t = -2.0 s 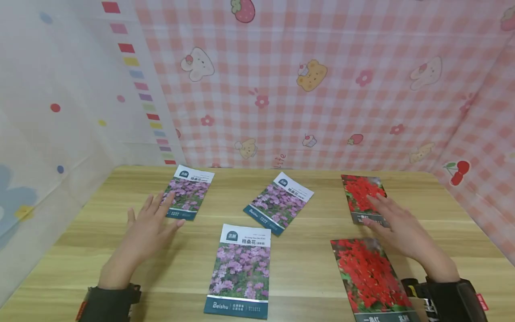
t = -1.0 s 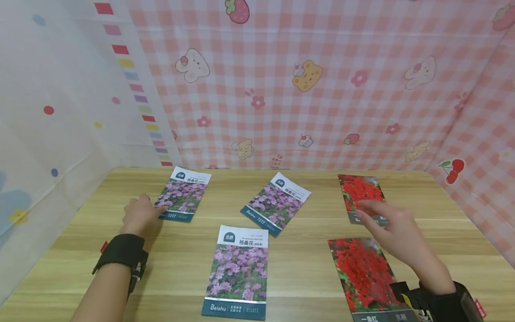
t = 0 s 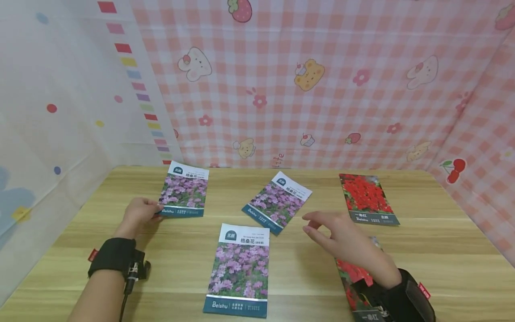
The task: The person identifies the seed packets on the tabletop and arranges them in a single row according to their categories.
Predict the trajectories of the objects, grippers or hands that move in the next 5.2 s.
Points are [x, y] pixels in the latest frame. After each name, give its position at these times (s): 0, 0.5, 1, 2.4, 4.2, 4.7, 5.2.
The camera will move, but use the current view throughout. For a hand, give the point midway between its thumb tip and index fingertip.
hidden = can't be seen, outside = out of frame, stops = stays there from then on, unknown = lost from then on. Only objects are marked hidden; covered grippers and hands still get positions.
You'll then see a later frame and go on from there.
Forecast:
purple flower seed packet: [183, 190] [206, 182] [258, 195] [250, 199] [128, 226] stops
left hand: [165, 206] [183, 198] [226, 212] [226, 217] [101, 235] unknown
right hand: [299, 222] [292, 223] [287, 222] [284, 224] [229, 262] [226, 272] [224, 278]

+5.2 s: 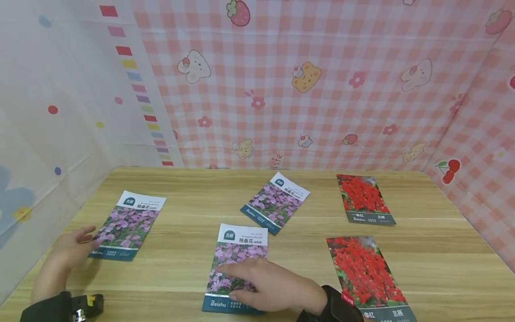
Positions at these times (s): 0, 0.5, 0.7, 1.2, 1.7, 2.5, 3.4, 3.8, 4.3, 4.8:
purple flower seed packet: [238, 267] [238, 267] [238, 267] [238, 267] [238, 267] [243, 268] [244, 258] [247, 249] [249, 242] [251, 234]
left hand: [105, 228] [116, 210] [134, 207] [200, 225] [217, 241] [222, 254] [223, 243] [223, 238] [225, 231] [227, 231]
right hand: [223, 276] [238, 258] [252, 244] [268, 238] [270, 242] [268, 245] [271, 238] [269, 237] [273, 234] [275, 228]

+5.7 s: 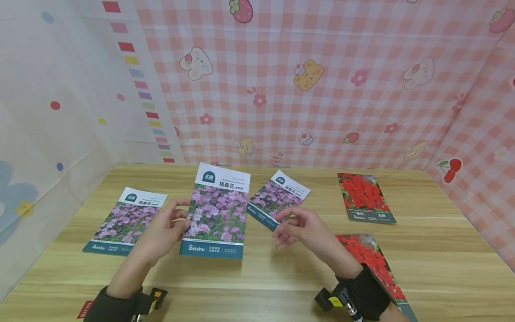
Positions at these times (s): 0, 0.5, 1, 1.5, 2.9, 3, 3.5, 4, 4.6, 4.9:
purple flower seed packet: [217, 212] [186, 215] [178, 221] stops
left hand: [193, 209] [165, 211] [156, 220] [159, 224] [192, 237] [192, 237] [192, 237] [191, 237] [170, 214] [163, 208]
right hand: [274, 221] [275, 221] [274, 223] [263, 233] [224, 267] [223, 269] [221, 274] [224, 273] [229, 264] [231, 262]

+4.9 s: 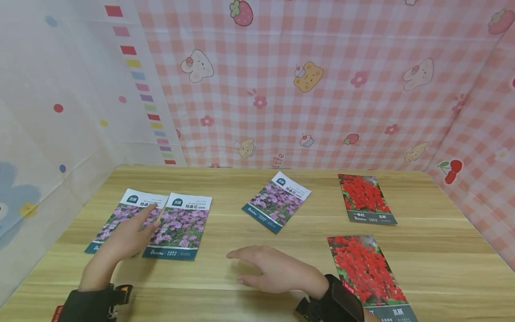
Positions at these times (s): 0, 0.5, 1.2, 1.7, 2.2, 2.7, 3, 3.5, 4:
left hand: [164, 209] [181, 209] [208, 218] [226, 227] [246, 233] [256, 226] [259, 227] stops
right hand: [232, 263] [242, 249] [270, 216] [287, 207] [290, 209] [291, 208] [290, 208] [287, 210] [284, 212]

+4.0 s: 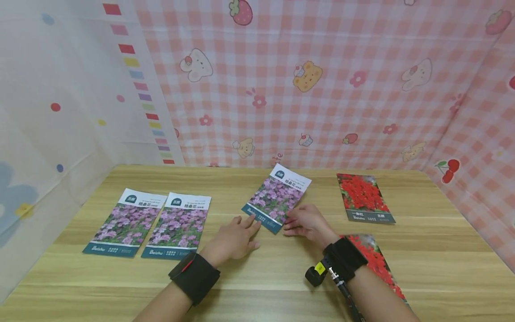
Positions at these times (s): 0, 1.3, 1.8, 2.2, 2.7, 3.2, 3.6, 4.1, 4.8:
purple flower seed packet: [277, 199] [277, 196] [271, 196] [261, 198] [259, 196] [247, 202] [240, 209] [235, 221] [233, 225]
left hand: [259, 230] [255, 230] [244, 211] [238, 208] [235, 214] [225, 213] [218, 221] [216, 229] [213, 237]
right hand: [283, 212] [287, 211] [287, 211] [281, 213] [280, 212] [269, 213] [263, 223] [256, 235] [253, 242]

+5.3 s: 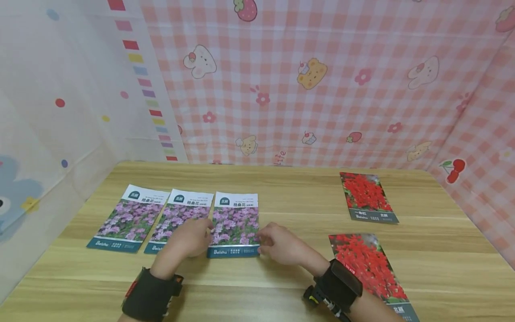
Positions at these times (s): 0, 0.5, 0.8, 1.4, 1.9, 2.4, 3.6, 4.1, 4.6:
left hand: [215, 230] [232, 246] [231, 245] [232, 245] [242, 238] [258, 239] [315, 255] stops
right hand: [256, 239] [251, 250] [247, 257] [245, 256] [258, 239] [291, 225] [360, 225] [362, 235] [365, 237]

